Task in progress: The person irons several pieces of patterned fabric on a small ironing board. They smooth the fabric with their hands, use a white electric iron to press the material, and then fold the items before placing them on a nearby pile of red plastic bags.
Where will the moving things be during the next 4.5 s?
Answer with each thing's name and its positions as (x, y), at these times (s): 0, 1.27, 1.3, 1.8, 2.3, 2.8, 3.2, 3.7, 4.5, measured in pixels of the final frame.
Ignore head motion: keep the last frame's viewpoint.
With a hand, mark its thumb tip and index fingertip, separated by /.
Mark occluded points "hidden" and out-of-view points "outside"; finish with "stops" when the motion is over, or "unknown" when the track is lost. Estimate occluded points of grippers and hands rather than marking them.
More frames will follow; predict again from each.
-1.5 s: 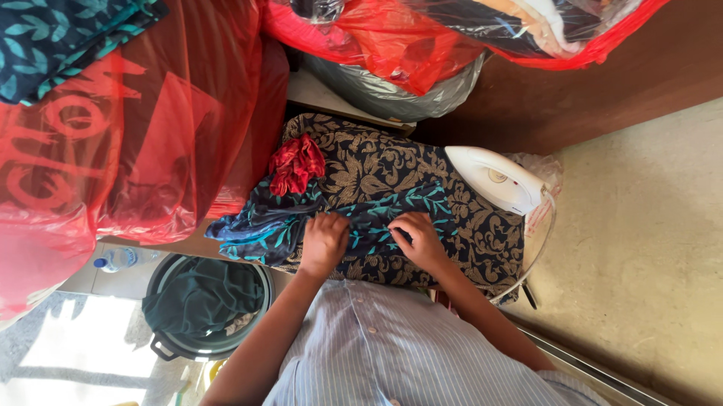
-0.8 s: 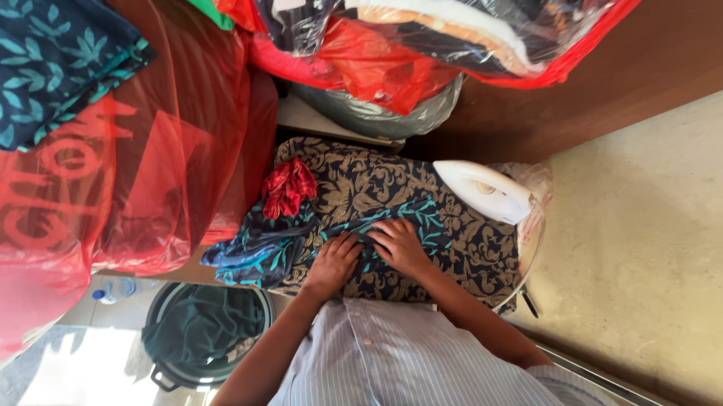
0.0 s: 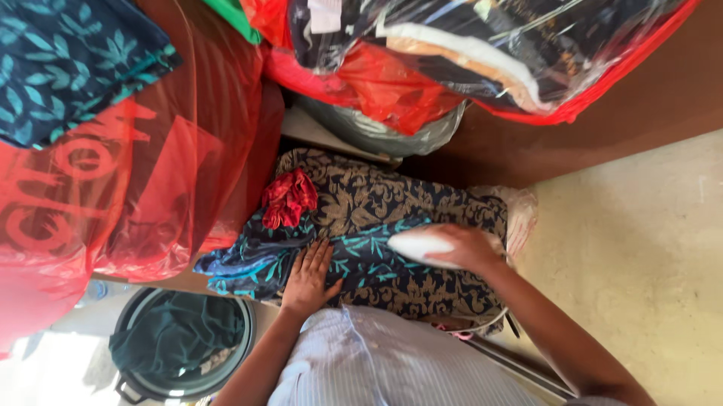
white electric iron: (435, 246) (479, 235) (481, 233) (492, 236) (492, 236) (492, 236) (492, 236) (479, 234) (361, 256)
navy cloth with teal leaf print: (371, 254) (379, 249) (379, 248) (376, 246) (354, 254) (347, 256) (340, 262) (346, 260) (338, 264)
left hand: (341, 282)/(328, 245) (341, 278)/(323, 243) (340, 278)/(323, 243) (342, 284)/(334, 248) (342, 284)/(337, 252) (325, 270)/(322, 245) (333, 276)/(322, 246) (331, 283)/(313, 248) (339, 297)/(306, 250)
right hand: (427, 256)/(425, 231) (456, 227)/(469, 204) (458, 223)/(472, 201) (425, 238)/(435, 232) (379, 247)/(382, 241) (336, 281)/(336, 274) (340, 265)/(340, 234) (472, 225)/(489, 209) (355, 266)/(347, 240)

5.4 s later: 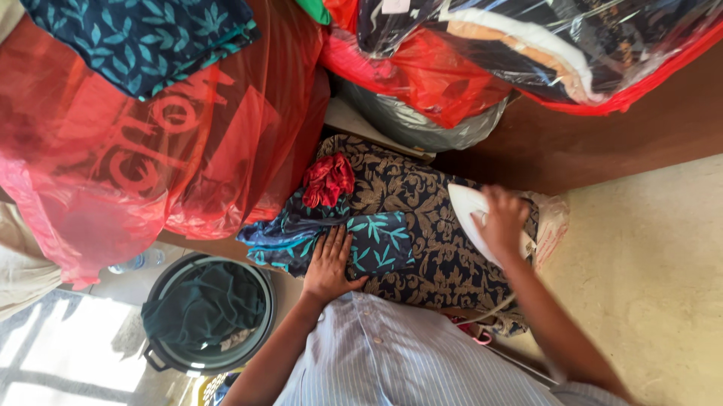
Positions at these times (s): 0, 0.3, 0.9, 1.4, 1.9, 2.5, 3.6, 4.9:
white electric iron: (483, 224) (495, 223) (495, 223) (495, 223) (495, 223) (495, 223) (495, 223) (498, 232)
navy cloth with teal leaf print: (374, 244) (373, 247) (386, 262) (380, 280) (366, 282) (267, 133) outside (180, 33)
left hand: (366, 278)/(347, 231) (369, 283)/(349, 235) (366, 285)/(367, 290) (363, 301)/(388, 286) (353, 295)/(356, 279) (262, 162)/(258, 138) (210, 46)/(160, 1) (378, 262)/(370, 235)
right hand: (467, 217)/(480, 193) (406, 246)/(417, 238) (404, 253)/(400, 249) (397, 285)/(386, 258) (381, 281)/(377, 257) (346, 142)/(342, 117) (198, 16)/outside (500, 227)/(508, 211)

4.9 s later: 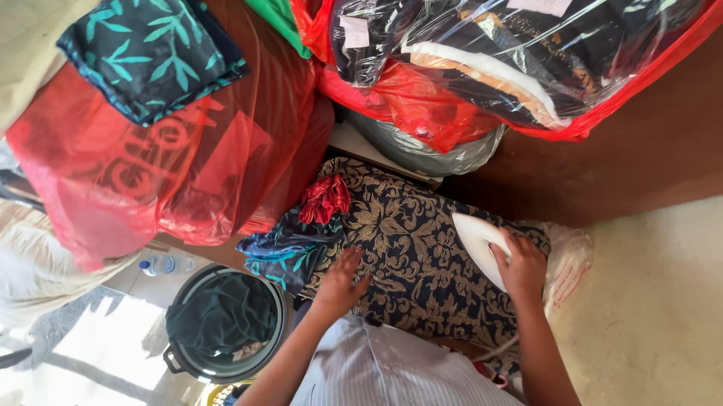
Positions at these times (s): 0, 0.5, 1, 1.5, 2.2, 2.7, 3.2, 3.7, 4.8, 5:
white electric iron: (489, 250) (507, 265) (527, 269) stops
red rose-patterned cloth: (324, 200) (332, 197) (397, 268) (394, 261) (415, 286) (416, 215) (387, 240) (400, 252) (434, 308) (419, 298)
left hand: (366, 276)/(358, 249) (353, 218)/(348, 198) (397, 256)/(400, 238) (370, 254)/(364, 223) (380, 277)/(377, 255) (361, 228)/(359, 211) (356, 287)/(350, 271) (374, 285)/(352, 247) (359, 258)/(362, 248) (375, 215)/(378, 205)
right hand: (494, 245)/(503, 229) (510, 259)/(517, 238) (412, 275)/(405, 258) (410, 299)/(406, 284) (443, 261)/(439, 260) (483, 236)/(475, 227) (438, 293)/(437, 290) (457, 275)/(452, 275) (482, 315)/(478, 304) (482, 308)/(479, 296)

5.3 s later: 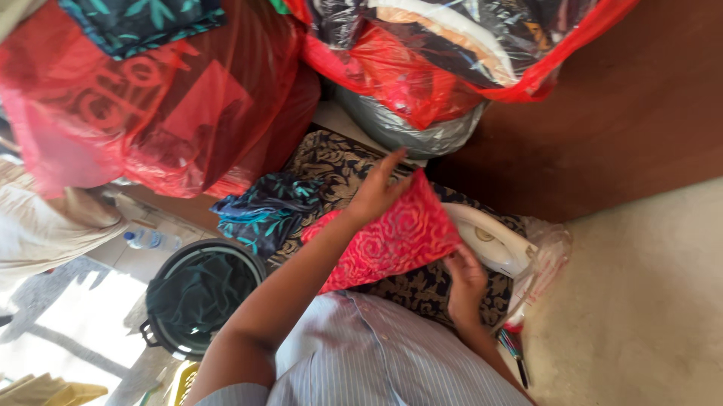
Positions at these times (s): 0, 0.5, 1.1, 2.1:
white electric iron: (489, 239) (489, 239) (463, 228) (368, 247)
red rose-patterned cloth: (386, 237) (373, 240) (371, 240) (365, 240)
left hand: (407, 181)/(403, 152) (344, 258)/(345, 250) (325, 258)/(322, 247) (319, 248)/(319, 242)
right hand: (452, 260)/(456, 246) (403, 251)/(400, 239) (463, 218)/(482, 208) (376, 268)/(383, 240)

